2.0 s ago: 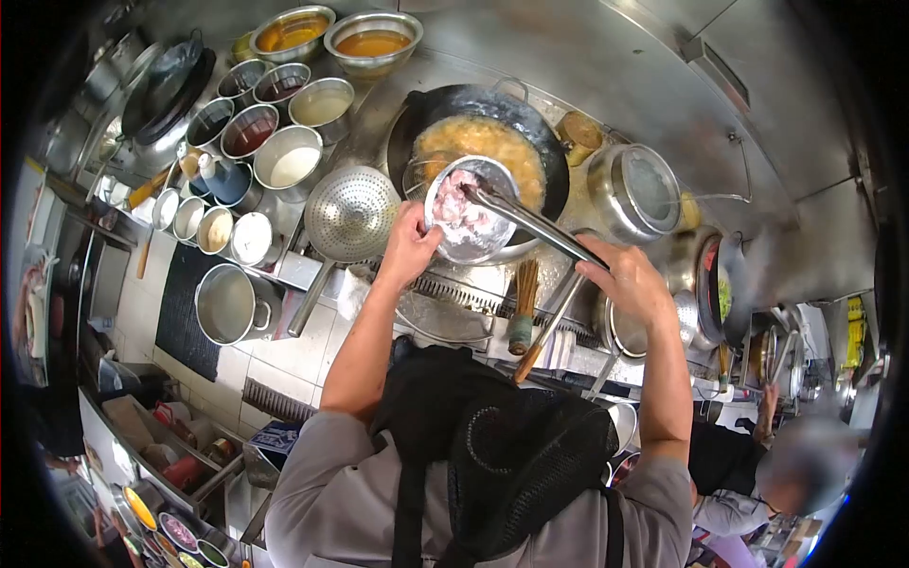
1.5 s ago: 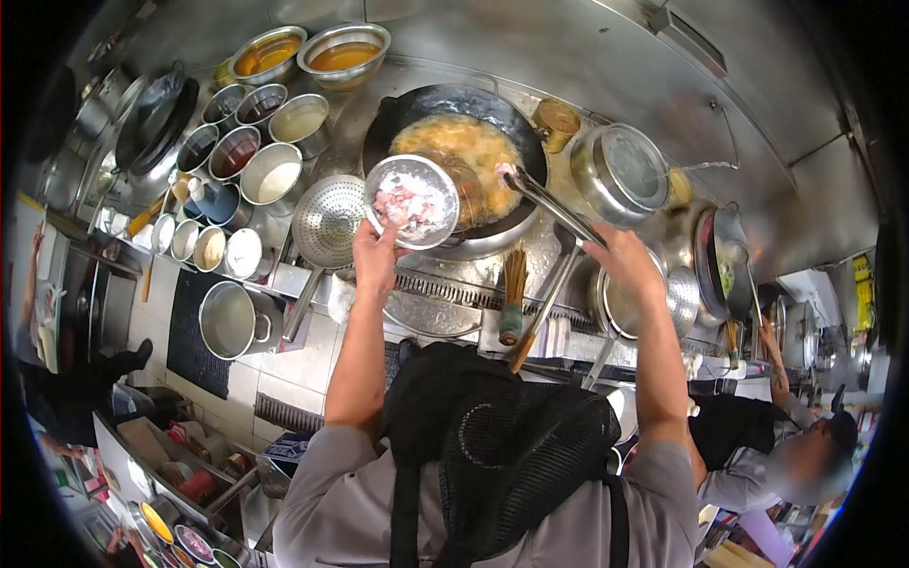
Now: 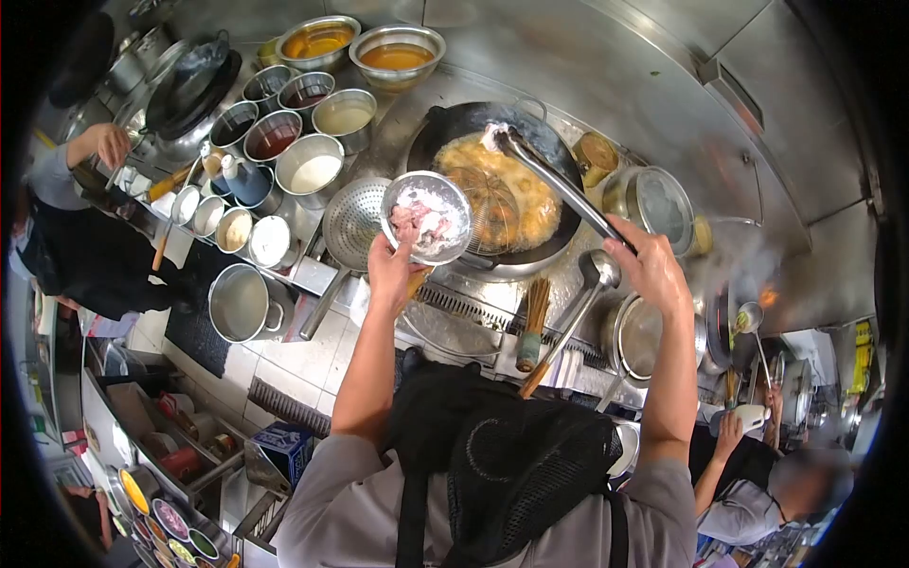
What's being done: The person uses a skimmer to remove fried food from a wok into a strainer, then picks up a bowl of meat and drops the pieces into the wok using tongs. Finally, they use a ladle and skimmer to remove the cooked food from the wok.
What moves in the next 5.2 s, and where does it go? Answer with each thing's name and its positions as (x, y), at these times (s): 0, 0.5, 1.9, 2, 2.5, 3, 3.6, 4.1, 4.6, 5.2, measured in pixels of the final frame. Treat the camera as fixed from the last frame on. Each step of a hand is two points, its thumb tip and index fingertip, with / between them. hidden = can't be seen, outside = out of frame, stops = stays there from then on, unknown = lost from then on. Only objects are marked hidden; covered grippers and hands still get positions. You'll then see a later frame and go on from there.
small steel bowl: (428, 219) (388, 229) (407, 208) (405, 207) (436, 214) (439, 212) (409, 209) (423, 207) (415, 224) (436, 201)
metal tongs: (564, 189) (516, 157) (572, 188) (574, 186) (499, 235) (585, 206) (543, 173) (513, 243) (523, 162) (500, 232)
floured raw meat piece: (494, 138) (463, 153) hidden hidden hidden hidden hidden hidden hidden hidden
left hand: (410, 224)/(409, 228) (373, 243)/(370, 244) (392, 229)/(390, 224) (390, 230)/(388, 225) (410, 235)/(400, 234) (419, 227)/(418, 221) (394, 235)/(391, 234) (406, 227)/(399, 234) (398, 243)/(397, 244) (413, 228)/(402, 227)
right hand: (610, 240)/(613, 216) (543, 185)/(550, 172) (592, 229)/(606, 212) (595, 229)/(611, 210) (540, 273)/(544, 247) (616, 251)/(623, 238) (571, 222)/(585, 203) (558, 282)/(559, 257) (542, 191)/(557, 182) (540, 275)/(551, 245)

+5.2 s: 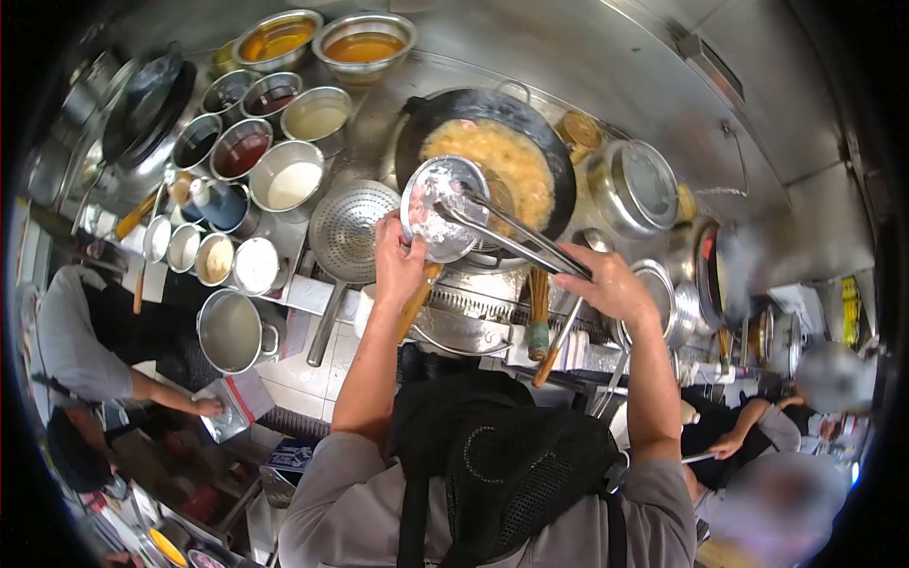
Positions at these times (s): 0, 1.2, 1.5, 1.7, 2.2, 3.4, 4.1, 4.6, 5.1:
small steel bowl: (445, 209) (425, 212) (445, 203) (476, 204) (355, 268) outside hidden hidden hidden
metal tongs: (514, 234) (574, 202) (552, 204) (521, 255) (555, 194) (503, 222) (596, 350) (594, 316) (459, 396)
floured raw meat piece: hidden hidden hidden (455, 208) (522, 157) hidden hidden hidden hidden
left hand: (416, 236)/(405, 237) (400, 240)/(397, 233) (420, 226)/(415, 228) (444, 228)/(435, 224) (340, 298)/(336, 289) outside (417, 330)/(411, 289) (397, 323)/(397, 284) (264, 343)/(239, 323)
right hand: (561, 276)/(566, 242) (592, 237)/(605, 218) (592, 259)/(603, 228) (560, 295)/(562, 265) (579, 228)/(586, 206) (501, 287)/(517, 256) (595, 374)/(584, 369) (592, 338)/(593, 323) (487, 412)/(483, 394)

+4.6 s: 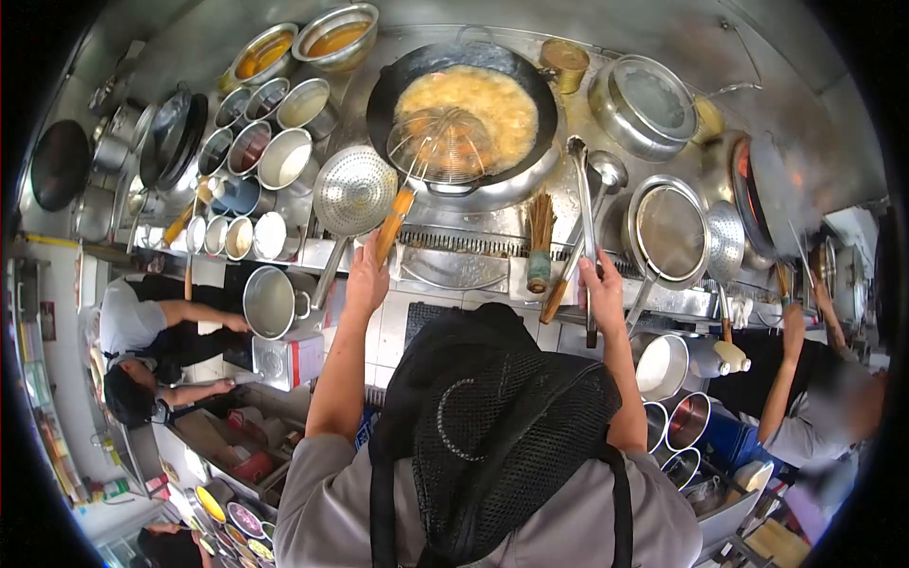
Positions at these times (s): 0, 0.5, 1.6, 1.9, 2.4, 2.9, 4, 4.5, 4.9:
metal tongs: (585, 234) (510, 325) (594, 318) stops
wire skimmer with wooden handle: (419, 170) (419, 170) (419, 170) (419, 170) (425, 163) (397, 134) (403, 119) stops
steel ladle with wooden handle: (581, 239) (581, 239) (581, 239) (581, 239) (597, 230) (566, 250) (501, 218) (498, 223) (486, 214)
left hand: (380, 263)/(372, 226) (263, 290)/(246, 278) (278, 330)/(271, 313) (376, 262)/(368, 229) (381, 234)/(384, 192) (355, 195)/(364, 160) (347, 189)/(356, 156) stops
right hand: (583, 258)/(589, 244) (477, 348)/(479, 331) (430, 326)/(443, 318) (631, 301)/(653, 295) (582, 247)/(605, 230) (564, 290)/(570, 269) (509, 234)/(511, 245) (507, 239)/(507, 247) (488, 227)/(490, 233)

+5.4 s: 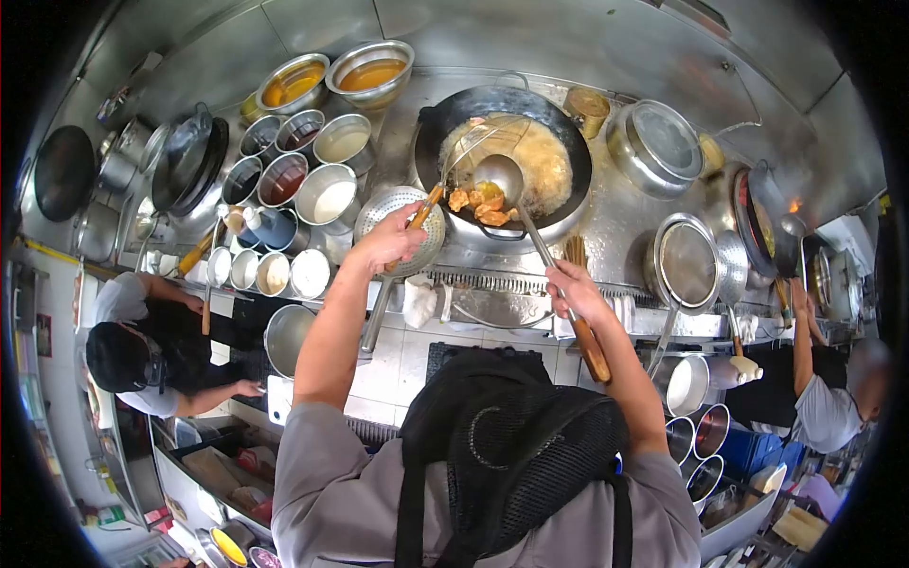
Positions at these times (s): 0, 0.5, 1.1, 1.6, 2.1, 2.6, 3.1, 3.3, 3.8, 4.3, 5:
wire skimmer with wooden handle: (457, 159) (461, 161) (467, 160) (468, 163) (475, 162) (475, 168) (478, 213) (475, 217) (476, 208) (478, 221) (478, 221)
steel ladle with wooden handle: (544, 256) (570, 270) (559, 256) (548, 265) (552, 267) (600, 295) (656, 309) (648, 297) (626, 275) (505, 260) (478, 253)
fried meat piece: hidden hidden hidden (486, 212) (476, 209) (545, 216) (615, 216) (594, 195) (563, 178) (424, 193) (403, 240)
left hand: (426, 234)/(420, 201) (427, 237)/(421, 202) (423, 232)/(426, 199) (424, 231)/(429, 198) (429, 233)/(433, 198) (426, 240)/(430, 203) (434, 278)/(447, 235) (429, 290)/(439, 249) (435, 272)/(445, 230) (433, 318)/(413, 287) (358, 354)/(345, 342)
right hand: (545, 267)/(544, 271) (571, 291)/(569, 286) (576, 290)/(577, 266) (565, 290)/(563, 264) (563, 283)/(559, 286) (618, 312)/(600, 305) (669, 322)/(654, 314) (665, 306)/(646, 295) (642, 283)/(625, 274) (507, 256)/(502, 260) (485, 285)/(492, 260)

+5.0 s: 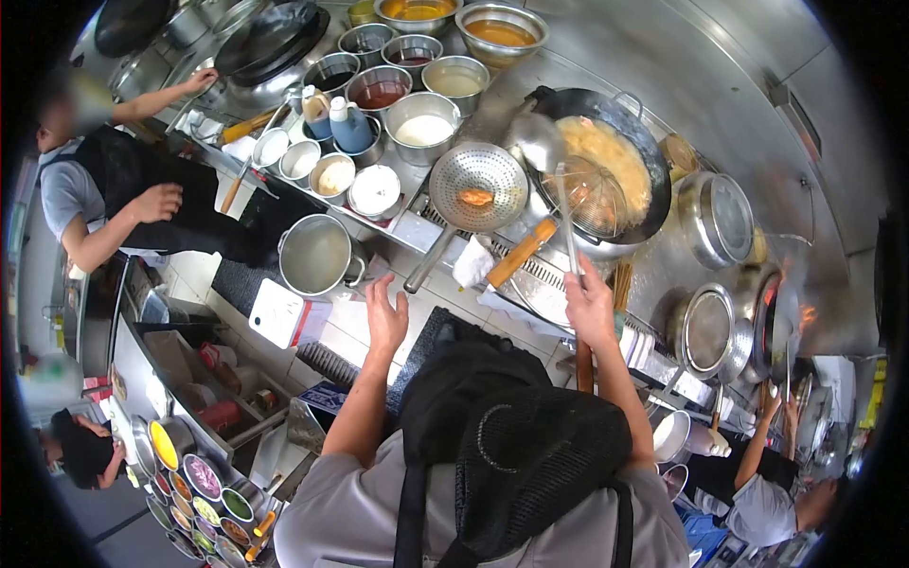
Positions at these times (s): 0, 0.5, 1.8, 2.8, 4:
steel ladle with wooden handle: (570, 241) (650, 296) stops
yellow-handled knife: hidden hidden (234, 526) (568, 211) (508, 196)
left hand: (399, 291)/(390, 274) (377, 332)/(364, 323) (237, 527)/(223, 528) (467, 225)/(458, 218) (473, 200)/(471, 181)
right hand: (567, 273)/(577, 253) (641, 330)/(654, 320) (259, 519)/(227, 497) (582, 220)/(576, 200) (521, 207)/(523, 195)

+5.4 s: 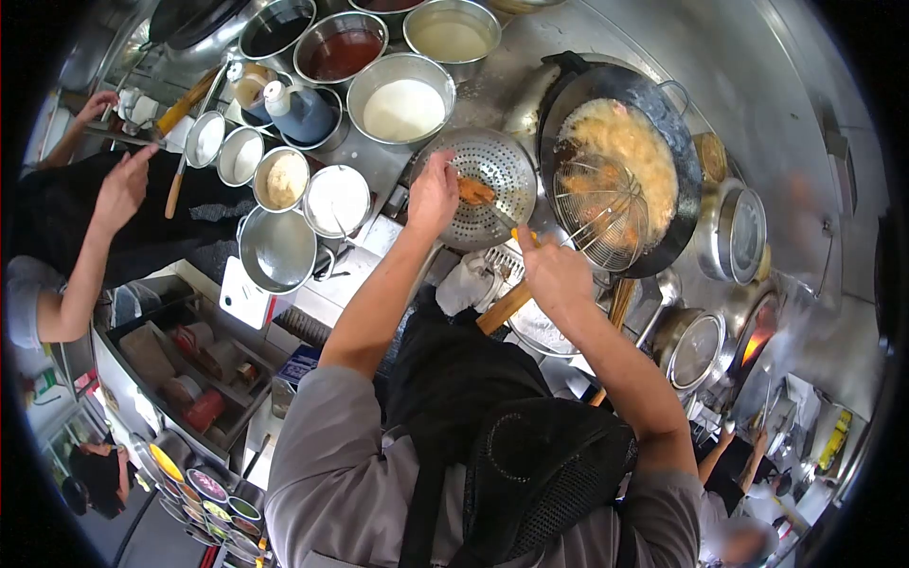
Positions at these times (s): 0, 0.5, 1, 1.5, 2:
yellow-handled knife: (516, 227) (508, 231) (505, 240) (505, 244) (513, 250)
left hand: (451, 164)/(448, 151) (424, 230)/(415, 226) (412, 251)/(411, 247) (437, 262)/(420, 265) (426, 266)/(418, 260)
right hand: (539, 257)/(533, 227) (528, 255)/(521, 227) (528, 262)/(524, 241) (518, 255)/(515, 242) (531, 262)/(530, 257)

